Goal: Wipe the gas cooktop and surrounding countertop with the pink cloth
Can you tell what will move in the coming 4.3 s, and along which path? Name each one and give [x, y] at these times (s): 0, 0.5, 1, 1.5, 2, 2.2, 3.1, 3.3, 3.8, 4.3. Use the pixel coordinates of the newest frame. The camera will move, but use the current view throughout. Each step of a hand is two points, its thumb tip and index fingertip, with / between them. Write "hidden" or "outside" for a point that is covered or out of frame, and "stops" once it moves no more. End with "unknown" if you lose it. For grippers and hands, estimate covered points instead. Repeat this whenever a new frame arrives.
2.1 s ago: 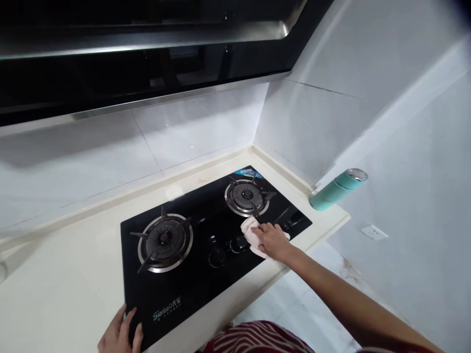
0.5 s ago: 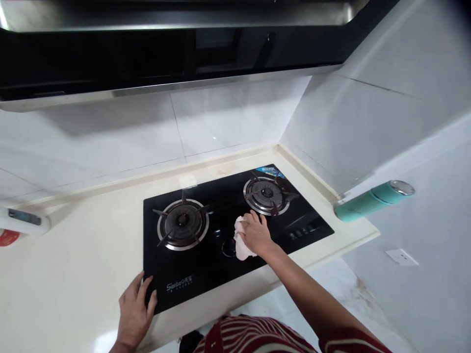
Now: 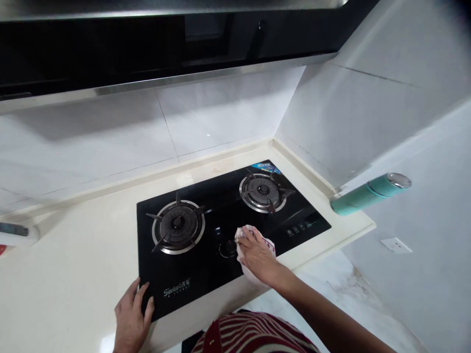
pink cloth: [254, 254] [268, 261] [280, 233] [267, 271] [220, 280] [212, 271] [225, 221] [242, 221] [259, 227] [298, 214]
right hand: [240, 259]/[233, 247] [268, 250]/[265, 239] [280, 221]/[274, 212] [260, 262]/[255, 250] [204, 271]/[197, 255] [205, 246]/[202, 239] [228, 227]/[217, 210] [245, 225]/[233, 212] [262, 231]/[258, 220] [297, 207]/[304, 204]

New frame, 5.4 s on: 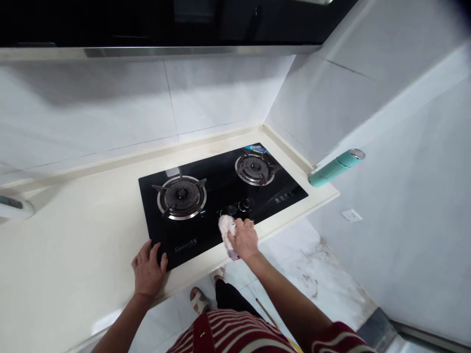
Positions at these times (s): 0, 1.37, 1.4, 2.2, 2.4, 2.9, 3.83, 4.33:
pink cloth: [229, 235] [221, 212] [227, 201] [227, 199] [224, 186] [213, 211] [181, 293] hidden
left hand: [163, 254]/[159, 244] [163, 257]/[160, 246] [163, 256]/[160, 246] [163, 257]/[161, 247] [164, 257]/[161, 247] [164, 257]/[162, 248] [154, 260]/[158, 255] [157, 260]/[160, 255]
right hand: [231, 233]/[235, 225] [222, 209]/[232, 202] [230, 200]/[239, 193] [234, 205]/[230, 190] [228, 190]/[224, 178] [220, 221]/[206, 213] [191, 301]/[185, 285] unknown

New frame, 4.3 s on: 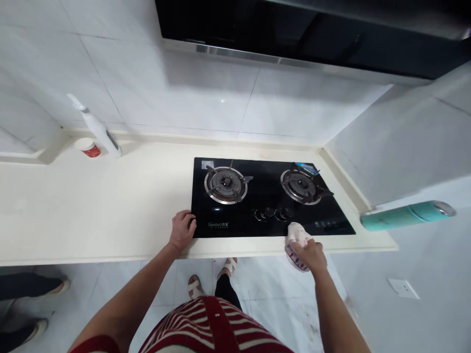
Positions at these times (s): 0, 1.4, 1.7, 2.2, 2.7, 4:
pink cloth: hidden [225, 245] [236, 242] [212, 247] [137, 238] [216, 239]
left hand: [194, 220]/[196, 218] [235, 257]/[233, 234] [250, 258]/[254, 239] [221, 254]/[223, 238] [147, 235]/[139, 224] [225, 246]/[228, 234]

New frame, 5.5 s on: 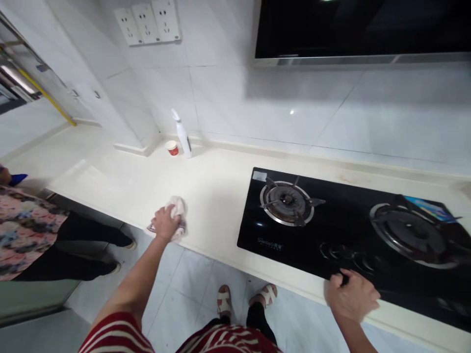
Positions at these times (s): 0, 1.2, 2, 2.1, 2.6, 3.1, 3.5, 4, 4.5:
pink cloth: [172, 218] [224, 255] [264, 246] [261, 244] [361, 283] outside outside outside [415, 277]
left hand: [178, 216]/[174, 206] [229, 252]/[230, 242] [254, 242]/[249, 232] [250, 243]/[244, 235] [292, 257]/[289, 250] [307, 249]/[303, 244] [306, 250]/[302, 243] [303, 251]/[300, 244] [303, 253]/[302, 247]
right hand: [337, 275]/[339, 273] [338, 271]/[338, 267] [248, 261]/[252, 238] [251, 258]/[253, 239] [358, 290]/[363, 275] outside outside outside [398, 271]/[393, 255]

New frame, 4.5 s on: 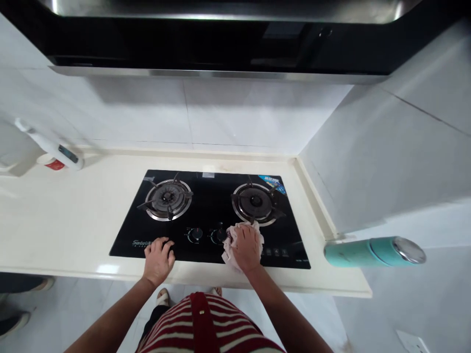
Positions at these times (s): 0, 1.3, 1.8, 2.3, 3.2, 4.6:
pink cloth: [241, 244] [235, 247] [211, 225] [217, 216] [205, 214] [202, 220]
right hand: [233, 243]/[232, 231] [236, 234]/[235, 228] [208, 238]/[201, 220] [220, 219]/[219, 210] [201, 218]/[201, 211] [202, 225]/[201, 214]

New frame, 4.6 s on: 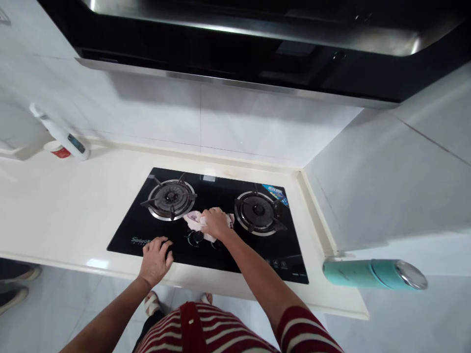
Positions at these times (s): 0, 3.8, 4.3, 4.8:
pink cloth: [204, 224] [291, 209] [296, 241] [278, 249]
left hand: [169, 251]/[172, 244] [190, 248]/[184, 239] [254, 257]/[262, 245] [262, 267]/[268, 245]
right hand: [203, 228]/[203, 217] [284, 213]/[285, 206] [288, 247]/[288, 240] [267, 259]/[266, 252]

